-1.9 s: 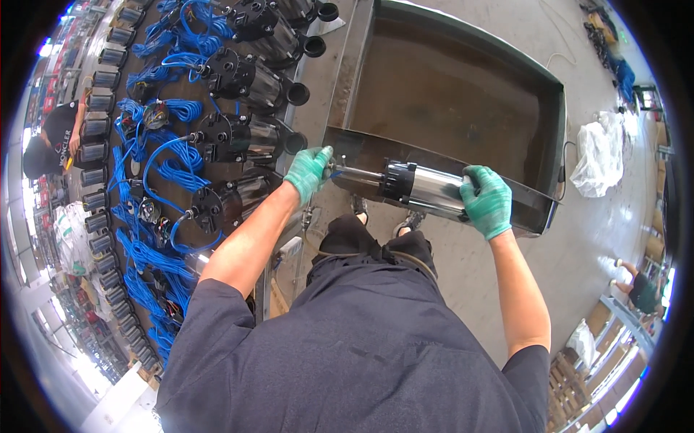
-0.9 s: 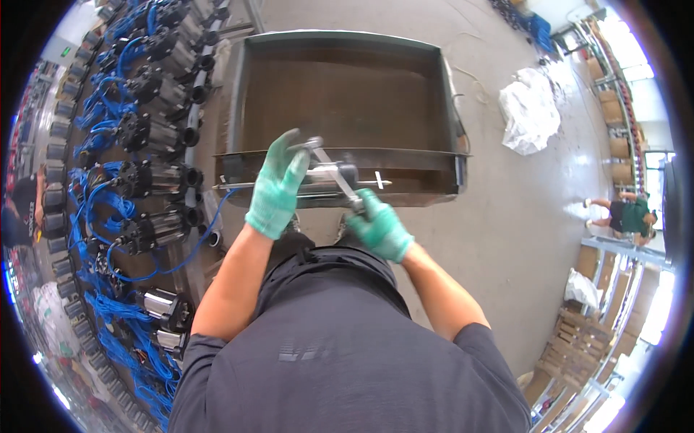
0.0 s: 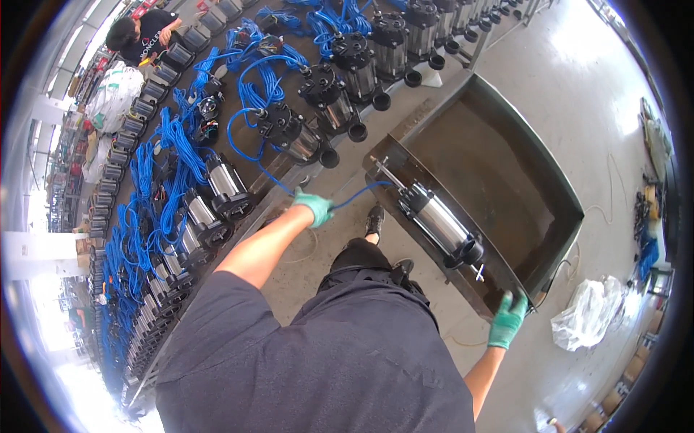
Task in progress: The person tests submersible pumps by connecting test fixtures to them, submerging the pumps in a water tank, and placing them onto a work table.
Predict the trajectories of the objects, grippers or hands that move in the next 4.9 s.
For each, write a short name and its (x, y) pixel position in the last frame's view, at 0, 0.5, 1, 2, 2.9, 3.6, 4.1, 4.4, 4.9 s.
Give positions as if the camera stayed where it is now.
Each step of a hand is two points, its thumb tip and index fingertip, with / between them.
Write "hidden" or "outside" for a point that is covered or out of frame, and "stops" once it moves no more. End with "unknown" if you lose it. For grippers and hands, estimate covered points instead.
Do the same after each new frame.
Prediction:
steel and black submersible pump with test fixture: (438, 224) (441, 222) (456, 235) (458, 230) (459, 232) (459, 231) (457, 228) (455, 229) (449, 226)
coiled blue power cable: (258, 91) (258, 91) (254, 124) (249, 143) (279, 155) (161, 132) (156, 130) (160, 163) (262, 157)
left hand: (333, 213)/(330, 204) (333, 205)/(328, 202) (274, 175)/(262, 168) (341, 180)/(349, 175) (287, 147)/(281, 150) (180, 123)/(167, 122) (145, 116)/(155, 125) (166, 153)/(167, 154) (267, 163)/(263, 162)
right hand: (508, 292)/(518, 287) (472, 243)/(472, 237) (493, 250)/(487, 247) (489, 249)/(485, 245) (489, 255)/(485, 249) (489, 253)/(484, 248) (489, 252)/(484, 246) (488, 250)/(482, 245) (481, 249)/(477, 244)

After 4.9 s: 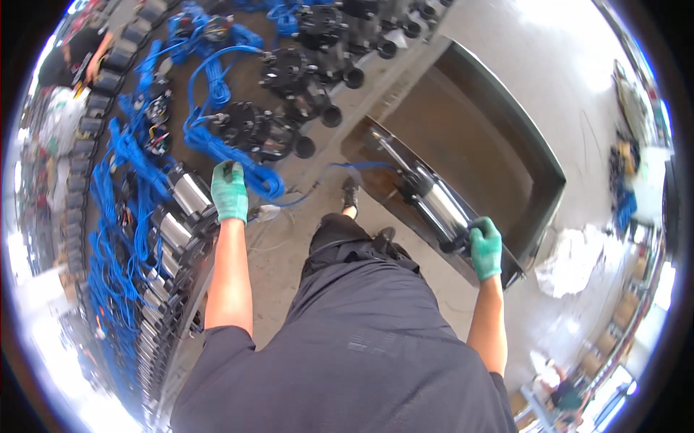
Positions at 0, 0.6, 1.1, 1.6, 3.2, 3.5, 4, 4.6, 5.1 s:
steel and black submersible pump with test fixture: (439, 206) (505, 218) (474, 186) (459, 167) stops
coiled blue power cable: (233, 160) (247, 166) stops
left hand: (238, 163)/(234, 162) (369, 179)/(363, 175) (414, 132)/(413, 128) (411, 132)/(404, 130) (404, 124)/(393, 121) (403, 123)/(392, 121) (404, 123)/(393, 122) (404, 124)/(393, 124) (425, 136)/(430, 129)
right hand: (475, 231)/(471, 227) (542, 253)/(538, 247) (497, 195)/(499, 194) (479, 184)/(487, 174) (519, 232)/(515, 240) stops

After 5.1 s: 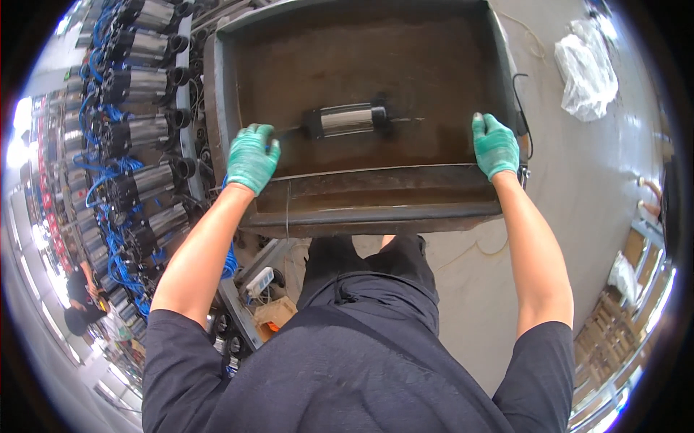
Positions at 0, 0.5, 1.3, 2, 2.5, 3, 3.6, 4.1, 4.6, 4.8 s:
steel and black submersible pump with test fixture: (346, 119) (368, 117) (350, 127) (348, 125) (363, 125) (341, 126) (341, 126) hidden hidden hidden
coiled blue power cable: (201, 288) (201, 288) (201, 288) (201, 288) (201, 288) (201, 288) (201, 288) (200, 294) (215, 255) (198, 265)
left hand: (273, 140)/(271, 128) (380, 100)/(372, 102) (348, 129)/(338, 128) (344, 125)/(333, 126) (351, 126)/(342, 124) (319, 172)/(313, 169) (296, 317)/(293, 315) (273, 360)/(270, 357) (295, 378)/(294, 377) (294, 394)/(294, 394)
right hand: (478, 114)/(483, 125) (476, 110)/(477, 122) (474, 111)/(475, 123) (475, 112)/(476, 124) (474, 113)/(475, 124) (477, 113)/(481, 124) (346, 180)/(346, 174) (213, 287)/(200, 284) (209, 262)/(185, 256) (195, 272)/(176, 269)

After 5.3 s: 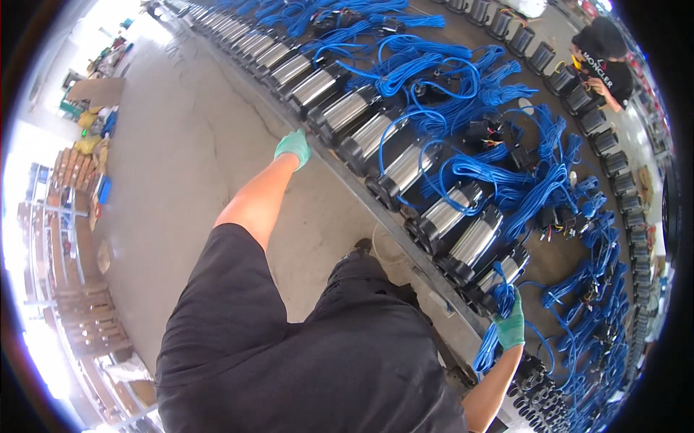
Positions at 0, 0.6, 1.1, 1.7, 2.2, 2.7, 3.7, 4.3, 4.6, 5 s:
coiled blue power cable: (494, 328) (494, 338) (489, 330) (497, 333) (491, 340) (493, 346) (490, 352) (478, 339) (475, 347) (481, 340)
small black test socket with lead: hidden (296, 130) (329, 189) (523, 312) (495, 269) (495, 281) (497, 299) (507, 260) (505, 252) (502, 248)
left hand: (302, 145)/(301, 136) (303, 133)/(301, 128) (324, 192)/(335, 184) (518, 313)/(529, 304) (501, 277)/(496, 268) (490, 292)/(504, 278) (495, 301)/(505, 300) (509, 268)/(507, 256) (508, 261)/(505, 252) (506, 257)/(505, 250)
right hand: (495, 316)/(514, 285) (502, 318)/(522, 295) (489, 306)/(514, 284) (497, 298)/(518, 288) (502, 296)/(505, 294) (499, 307)/(506, 298) (495, 310)/(496, 297) (503, 276)/(509, 274) (485, 301)/(510, 293) (480, 326)/(501, 310)

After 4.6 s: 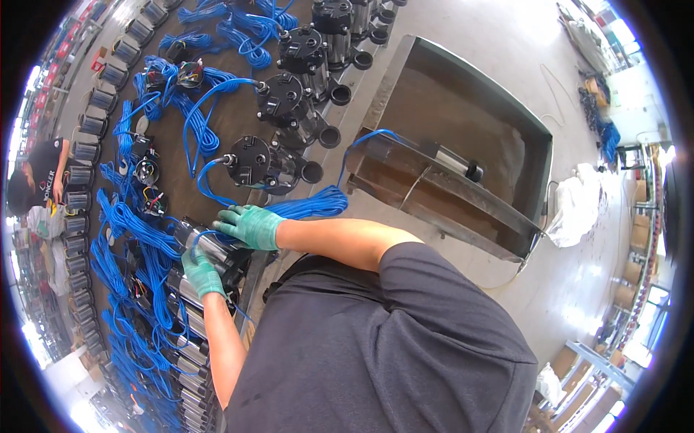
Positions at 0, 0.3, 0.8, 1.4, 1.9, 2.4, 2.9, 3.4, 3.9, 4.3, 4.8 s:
coiled blue power cable: (298, 208) (280, 217) (277, 215) (281, 216) (275, 220) (276, 220) (270, 223) (263, 225) (269, 221) (240, 230) (245, 263)
small black test socket with lead: (193, 250) (192, 256) (191, 256) (210, 250) (208, 252) (211, 251) (209, 247) (209, 249) (210, 248) (215, 247) (217, 249)
left hand: (197, 244)/(195, 244) (195, 248)/(194, 246) (194, 249)/(193, 249) (214, 242)/(210, 243) (210, 243)/(208, 246) (213, 241)/(212, 244) (210, 240)/(209, 241) (208, 243)/(206, 243) (211, 240)/(205, 241) (218, 242)/(208, 243) (220, 251)/(219, 245)
right hand: (241, 243)/(218, 223) (269, 226)/(237, 221) (379, 166)/(383, 169) (487, 166)/(490, 167) (478, 165)/(478, 168) (474, 157)/(474, 159) (475, 151)/(477, 151) (339, 187)/(325, 178) (255, 230)/(237, 205) (238, 226)/(230, 223) (207, 246)/(219, 241)

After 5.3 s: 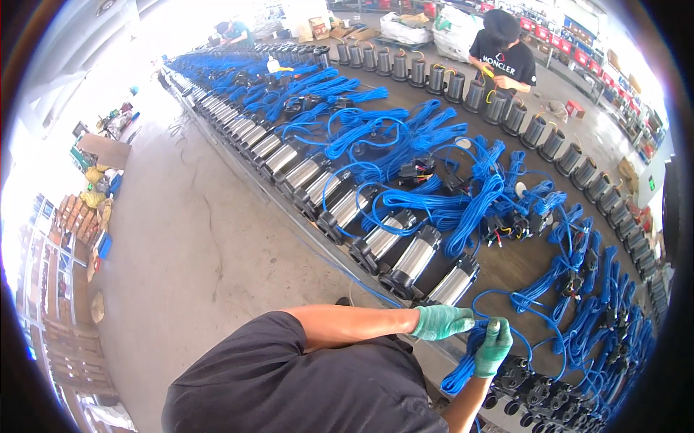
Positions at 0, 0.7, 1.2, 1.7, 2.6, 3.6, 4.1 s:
coiled blue power cable: (466, 363) (485, 346) (469, 349) (477, 333) stops
small black test socket with lead: (468, 319) (384, 280) (328, 270) (352, 257) (361, 272) hidden hidden
left hand: (470, 329)/(469, 323) (383, 287)/(393, 280) (332, 277)/(333, 266) (352, 261)/(353, 255) (363, 273)/(366, 277) (356, 320)/(356, 322) outside
right hand: (495, 320)/(488, 327) (522, 295)/(517, 295) (481, 316)/(497, 297) (424, 267)/(427, 254) (367, 259)/(375, 243) outside outside

